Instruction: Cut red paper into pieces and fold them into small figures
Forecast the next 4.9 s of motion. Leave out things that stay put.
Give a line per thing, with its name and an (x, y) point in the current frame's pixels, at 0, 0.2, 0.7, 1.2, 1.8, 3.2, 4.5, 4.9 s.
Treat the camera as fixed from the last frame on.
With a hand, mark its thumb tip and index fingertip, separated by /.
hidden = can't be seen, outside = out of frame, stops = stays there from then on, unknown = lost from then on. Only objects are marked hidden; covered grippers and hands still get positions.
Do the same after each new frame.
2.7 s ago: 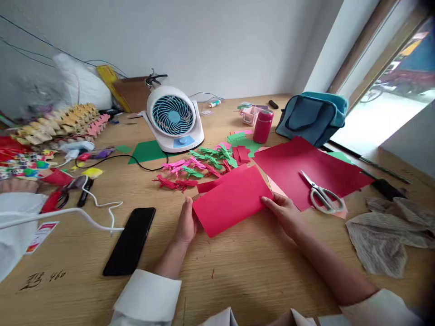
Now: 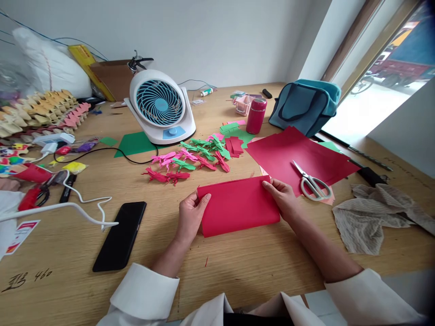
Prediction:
folded red paper sheet: (238, 206) (239, 206) (239, 205) (239, 206) (239, 207) (235, 213) stops
left hand: (211, 196)/(211, 192) (211, 195)/(212, 194) (211, 196)/(212, 195) (211, 197)/(212, 196) (211, 196)/(212, 197) (207, 196)/(204, 202) (205, 197)/(204, 197) (205, 197)/(204, 197)
right hand: (264, 183)/(266, 191) (264, 182)/(269, 192) (264, 183)/(268, 192) (263, 183)/(267, 191) (264, 182)/(271, 194) (256, 192)/(263, 199) (261, 189)/(269, 200) (261, 189)/(268, 201)

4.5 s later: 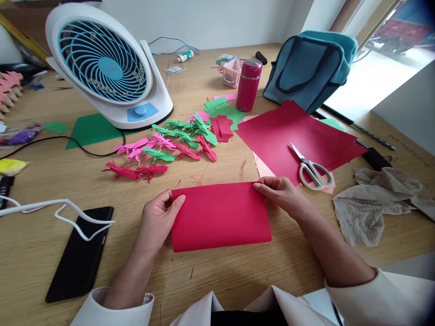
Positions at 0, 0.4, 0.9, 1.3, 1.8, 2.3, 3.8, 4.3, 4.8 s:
left hand: (185, 199)/(185, 197) (185, 199)/(185, 196) (185, 198)/(186, 196) (185, 198)/(185, 199) (185, 199)/(186, 196) (186, 198)/(184, 203) (187, 206)/(187, 209) (188, 202)/(194, 187) (223, 226)/(219, 206)
right hand: (254, 185)/(264, 197) (254, 185)/(262, 197) (253, 184)/(264, 197) (253, 184)/(264, 197) (253, 185)/(259, 196) (252, 188)/(256, 197) (250, 192)/(253, 196) (250, 191)/(252, 186) (250, 191)/(249, 194)

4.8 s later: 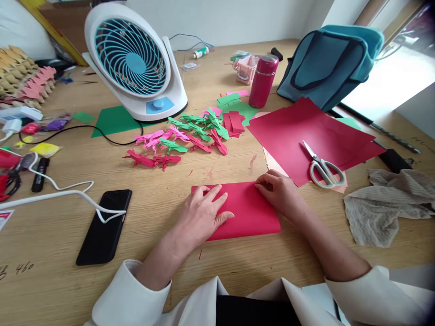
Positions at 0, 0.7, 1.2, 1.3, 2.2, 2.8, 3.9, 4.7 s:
left hand: (231, 214)/(228, 196) (243, 224)/(231, 194) (243, 223)/(235, 194) (242, 223)/(235, 194) (230, 199)/(234, 199) (236, 213)/(238, 205) (250, 245)/(237, 224) (244, 256)/(238, 229)
right hand: (259, 184)/(258, 187) (256, 200)/(253, 194) (254, 202)/(250, 192) (254, 202)/(250, 195) (257, 198)/(255, 202) (242, 189)/(230, 191) (243, 191)/(226, 191) (243, 191)/(226, 190)

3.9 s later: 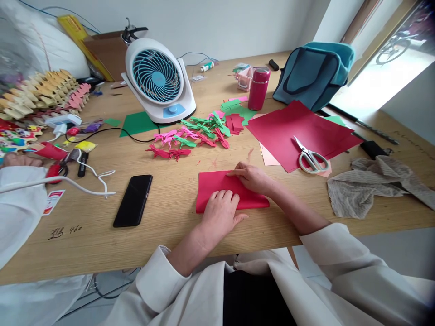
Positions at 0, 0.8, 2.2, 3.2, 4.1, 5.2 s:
left hand: (245, 216)/(236, 201) (241, 225)/(236, 204) (240, 200)/(238, 202) (248, 222)/(262, 199) (251, 240)/(259, 207) (272, 254)/(273, 210)

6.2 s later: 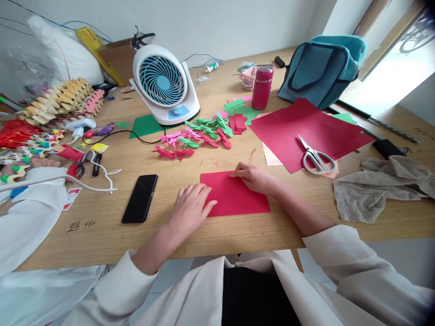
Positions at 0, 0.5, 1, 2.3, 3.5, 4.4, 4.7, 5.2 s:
folded red paper sheet: (234, 193) (233, 193) (230, 197) (232, 187) (223, 176) (224, 205) (225, 205) (224, 198)
left hand: (213, 201)/(213, 190) (218, 184)/(210, 162) (212, 189)/(203, 167) (206, 178)/(203, 169) (172, 159)/(174, 163) (210, 181)/(214, 183) (205, 176)/(204, 182) (200, 172)/(199, 178)
right hand: (243, 176)/(229, 179) (252, 166)/(249, 163) (242, 178)/(243, 171) (227, 208)/(219, 196) (241, 187)/(231, 182) (236, 182)/(240, 188) (236, 181)/(242, 188) (240, 175)/(244, 177)

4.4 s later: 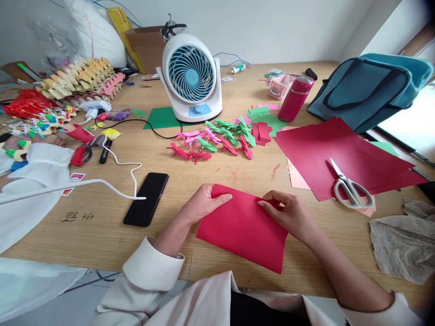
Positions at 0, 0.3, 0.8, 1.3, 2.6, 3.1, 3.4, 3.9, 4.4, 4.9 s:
folded red paper sheet: (243, 226) (245, 227) (245, 218) (241, 201) (244, 170) (254, 173) (257, 172) (248, 166) (259, 166) (256, 172)
left hand: (233, 196)/(234, 198) (227, 189)/(223, 194) (222, 183)/(218, 189) (213, 174)/(209, 179) (229, 183)/(225, 173) (247, 201)/(243, 191) (246, 204)/(242, 197) (237, 194)/(230, 189) (240, 194)/(234, 187) (251, 200)/(246, 192)
right hand: (260, 201)/(262, 208) (260, 200)/(263, 209) (268, 195)/(268, 196) unknown

